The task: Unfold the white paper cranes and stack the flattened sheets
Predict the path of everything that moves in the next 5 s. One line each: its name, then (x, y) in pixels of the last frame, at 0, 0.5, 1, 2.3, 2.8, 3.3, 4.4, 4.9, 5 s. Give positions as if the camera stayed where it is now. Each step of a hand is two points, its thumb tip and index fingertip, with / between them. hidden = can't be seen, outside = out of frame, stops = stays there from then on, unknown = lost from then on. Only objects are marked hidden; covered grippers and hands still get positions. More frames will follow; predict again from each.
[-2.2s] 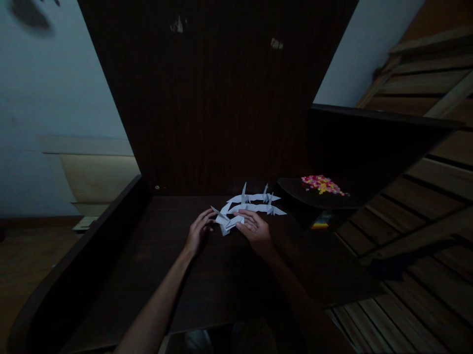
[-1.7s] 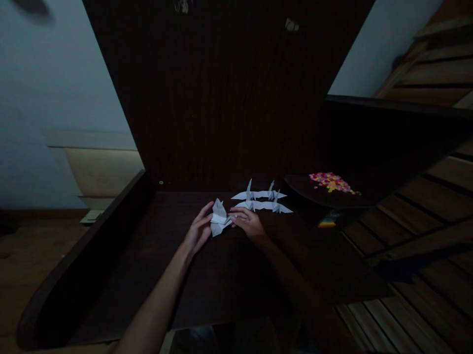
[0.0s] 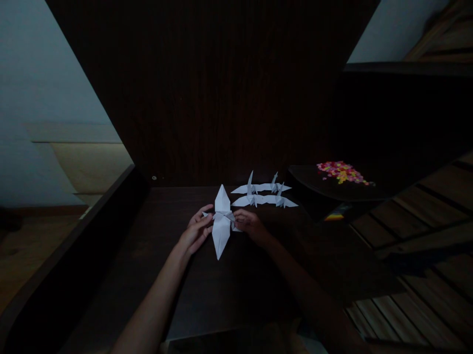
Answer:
white paper crane: (222, 217) (229, 220) (228, 220) (223, 212) (230, 215) (232, 217) (230, 217) stops
left hand: (214, 216)/(212, 207) (216, 228)/(213, 226) (217, 231)/(222, 228) (220, 219)/(220, 217) (225, 221)/(227, 223) (226, 225)/(230, 227) (227, 221)/(226, 231) (227, 225)/(224, 218) (227, 226)/(223, 216)
right hand: (233, 225)/(233, 220) (238, 224)/(237, 221) (238, 221)/(236, 220) (237, 217)/(237, 214) (238, 214)/(234, 218) (239, 220)/(235, 213) (239, 233)/(235, 232) stops

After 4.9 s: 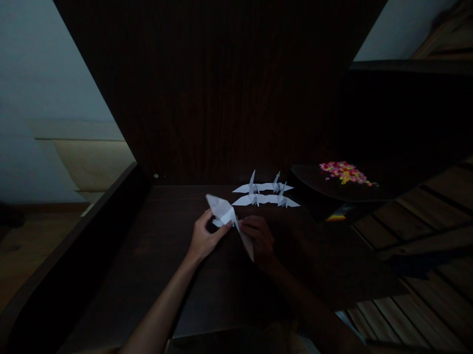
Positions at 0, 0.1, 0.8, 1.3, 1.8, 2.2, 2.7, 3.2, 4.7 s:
left hand: (230, 224)/(226, 217) (229, 225)/(225, 215) (228, 223)/(226, 226) (228, 220)/(227, 230) (227, 222)/(224, 222) (233, 226)/(230, 224) (226, 218)/(227, 218) stops
right hand: (243, 233)/(239, 229) (242, 232)/(239, 229) (239, 233)/(237, 228) (238, 231)/(235, 230) (238, 229)/(238, 228) (240, 222)/(240, 221) (236, 229)/(231, 226) (235, 222)/(235, 216) (234, 224)/(230, 217)

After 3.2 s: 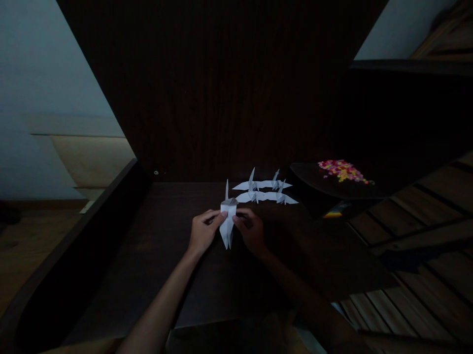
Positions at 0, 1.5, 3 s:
left hand: (227, 214)/(228, 215) (227, 221)/(225, 216) (220, 212)/(213, 206)

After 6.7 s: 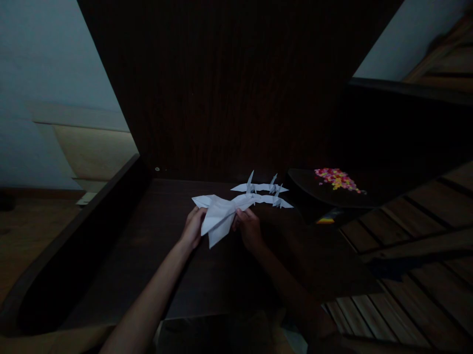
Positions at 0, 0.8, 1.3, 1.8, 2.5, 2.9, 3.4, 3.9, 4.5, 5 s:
white paper crane: (221, 214) (228, 210) (225, 213) (228, 210) (227, 211) (226, 212) (213, 207) (227, 225) (167, 194) (181, 212)
left hand: (209, 210)/(206, 204) (222, 218)/(225, 212) (219, 213)/(217, 209) (225, 219)/(225, 213) (214, 216)/(218, 204) (216, 212)/(217, 200) (205, 202)/(205, 204) (209, 219)/(206, 222) (150, 194)/(154, 196) (192, 230)/(194, 216)
right hand: (238, 210)/(235, 215) (235, 214)/(234, 218) (238, 214)/(239, 210) (232, 214)/(243, 207) (239, 214)/(241, 210) (238, 216)/(238, 210) (228, 226)/(231, 206) (256, 194)/(253, 205) (246, 218)/(240, 220) (239, 232)/(234, 234)

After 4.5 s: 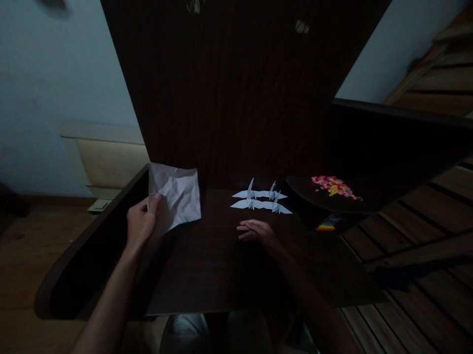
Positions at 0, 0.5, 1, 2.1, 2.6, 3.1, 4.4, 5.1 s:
white paper crane: (175, 198) (186, 216) (180, 212) (172, 206) stops
white paper crane: (251, 205) (251, 205) (251, 205) (250, 211) (241, 217) (237, 219) (228, 214) (238, 211)
left hand: (161, 198)/(163, 200) (196, 233)/(198, 221) (199, 213)/(190, 200) (191, 198)/(184, 187) (237, 220)/(234, 201) (230, 220)/(233, 216) (220, 211)/(223, 212) (230, 214)/(230, 212)
right hand: (246, 222)/(241, 224) (240, 235)/(236, 238) (241, 234)/(237, 237) (254, 208)/(252, 202) (247, 213)/(244, 208) (239, 210)/(240, 215) (233, 217)/(232, 216) (245, 207)/(245, 211)

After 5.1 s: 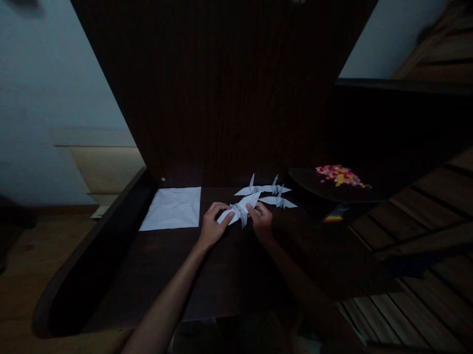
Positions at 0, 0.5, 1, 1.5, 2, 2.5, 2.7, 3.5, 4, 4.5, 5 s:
white paper crane: (240, 210) (235, 208) (234, 207) (235, 208) (232, 208) (234, 217) (232, 220) (236, 210) (236, 212) (237, 214) (238, 218)
right hand: (247, 205)/(248, 209) (248, 213)/(241, 215) (241, 213)/(238, 212) (239, 214)/(238, 211) (240, 215)/(237, 210) (239, 228)/(236, 207) (239, 226)/(238, 211) (239, 213)/(239, 215) (237, 214)/(237, 214) (238, 216)/(237, 214) (238, 223)/(235, 213)

